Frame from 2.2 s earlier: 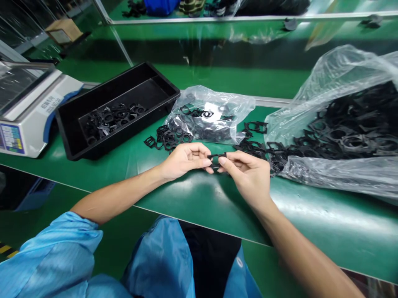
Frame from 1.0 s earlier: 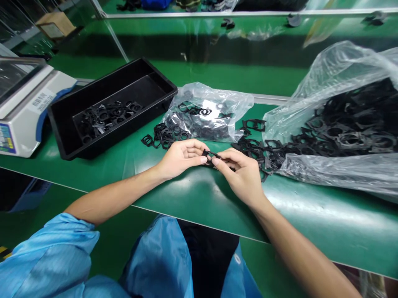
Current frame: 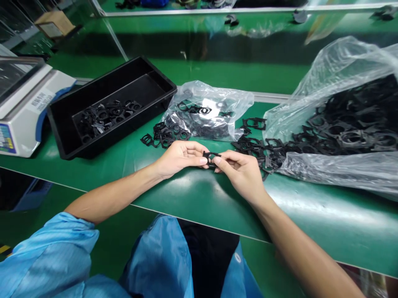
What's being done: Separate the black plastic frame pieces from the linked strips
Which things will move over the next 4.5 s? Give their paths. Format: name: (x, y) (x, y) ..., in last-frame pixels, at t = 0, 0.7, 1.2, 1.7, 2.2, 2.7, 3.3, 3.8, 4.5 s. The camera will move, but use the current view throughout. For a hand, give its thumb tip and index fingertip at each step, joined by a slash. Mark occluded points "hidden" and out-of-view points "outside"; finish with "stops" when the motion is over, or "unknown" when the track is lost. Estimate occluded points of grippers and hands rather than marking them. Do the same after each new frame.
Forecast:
left hand: (211, 161)/(209, 154) (208, 166)/(207, 161) (213, 165)/(207, 162) (211, 157)/(206, 154) (210, 156)/(208, 152) (209, 158)/(211, 148) (211, 160)/(210, 155) (211, 159)/(210, 156) (212, 160)/(208, 158)
right hand: (210, 156)/(216, 167) (208, 158)/(211, 167) (207, 159)/(211, 170) (212, 158)/(214, 159) (210, 157)/(211, 157) (210, 155)/(211, 159) (209, 157)/(211, 160) stops

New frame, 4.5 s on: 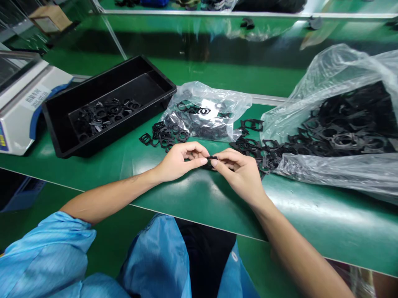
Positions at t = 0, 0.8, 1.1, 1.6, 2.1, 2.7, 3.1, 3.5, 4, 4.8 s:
black plastic frame piece: (210, 161) (209, 159) (209, 159) (209, 158) (209, 157) (206, 161) (140, 106) hidden hidden hidden
black plastic ring frame: hidden hidden hidden hidden hidden hidden hidden hidden (183, 146) (192, 150)
left hand: (211, 160)/(207, 158) (208, 159)/(206, 158) (206, 159)/(205, 158) (206, 158)/(207, 158) (209, 158)/(204, 155) (211, 163)/(201, 156) (143, 110)/(138, 105) (137, 121)/(139, 120) (169, 143)/(170, 143) (199, 148)/(197, 145)
right hand: (208, 158)/(210, 162) (209, 161)/(208, 158) (211, 160)/(209, 160) (213, 159)/(212, 157) (209, 161)/(213, 160) (210, 163)/(207, 165) (215, 158)/(210, 163) (212, 161)/(207, 166) (232, 149)/(224, 152) (251, 140)/(247, 144)

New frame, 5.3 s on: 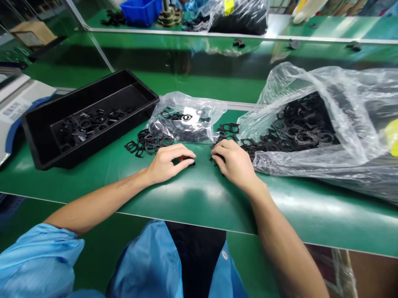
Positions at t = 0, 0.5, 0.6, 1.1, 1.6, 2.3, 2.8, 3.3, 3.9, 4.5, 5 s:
black plastic frame piece: hidden (218, 146) (222, 146) (214, 150) (197, 163) (198, 162) (195, 160) stops
right hand: (215, 154)/(210, 157) (219, 137)/(218, 138) (224, 134)/(223, 136) (216, 137)/(214, 140) (193, 158)/(196, 148) (187, 164)/(192, 155) (187, 163)/(191, 154) stops

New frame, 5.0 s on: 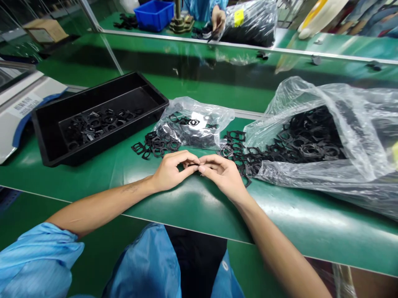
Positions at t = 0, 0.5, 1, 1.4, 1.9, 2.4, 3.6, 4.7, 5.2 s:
black plastic ring frame: (193, 164) (193, 161) (195, 162) (197, 163) (193, 156) (191, 151) (196, 158) (196, 160) (197, 162)
black plastic frame piece: (203, 166) (200, 167) (204, 163) (204, 165) (203, 163) (200, 158) (200, 162) stops
left hand: (199, 165)/(199, 165) (199, 161)/(197, 160) (198, 161)/(196, 159) (199, 161)/(197, 161) (193, 151)/(189, 151) (193, 151)/(189, 149) (195, 154)/(192, 154) (195, 155)/(193, 156) (194, 158)/(195, 160)
right hand: (196, 167)/(197, 163) (199, 164)/(199, 160) (207, 156)/(201, 151) (202, 160)/(201, 155) (204, 159)/(204, 159) (200, 161)/(206, 155) (200, 160)/(203, 158) (199, 161)/(201, 159) (195, 164)/(202, 162)

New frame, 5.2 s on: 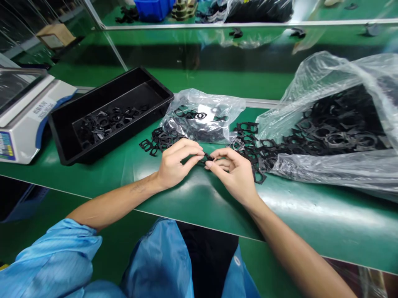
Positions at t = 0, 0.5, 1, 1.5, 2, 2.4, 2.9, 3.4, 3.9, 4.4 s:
left hand: (203, 154)/(203, 156) (202, 154)/(199, 154) (204, 155)/(201, 155) (201, 156)/(208, 156) (198, 153)/(203, 156) (203, 156)/(203, 156) (207, 158)/(202, 155) (208, 158)/(201, 156) (208, 160)/(206, 158) (205, 170)/(204, 166)
right hand: (204, 160)/(211, 158) (208, 158)/(213, 160) (209, 158)/(214, 161) (212, 158)/(218, 162) (213, 154)/(215, 155) (213, 160)/(212, 162) (209, 158)/(215, 159) (209, 159)/(213, 160) (208, 159)/(214, 160) (207, 163)/(214, 164)

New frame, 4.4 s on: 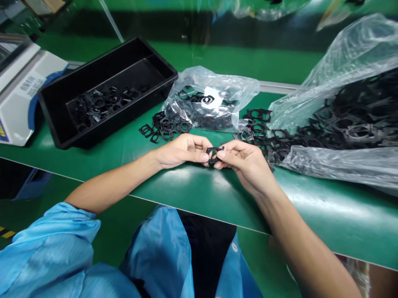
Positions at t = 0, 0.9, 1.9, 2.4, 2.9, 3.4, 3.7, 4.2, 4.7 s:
black plastic ring frame: (213, 156) (210, 148) stops
black plastic frame piece: (214, 156) (211, 148) stops
left hand: (213, 160)/(210, 156) (215, 149)/(208, 142) (217, 150)/(206, 146) stops
right hand: (215, 153)/(222, 154) (208, 153)/(216, 149) (213, 150)/(215, 151) stops

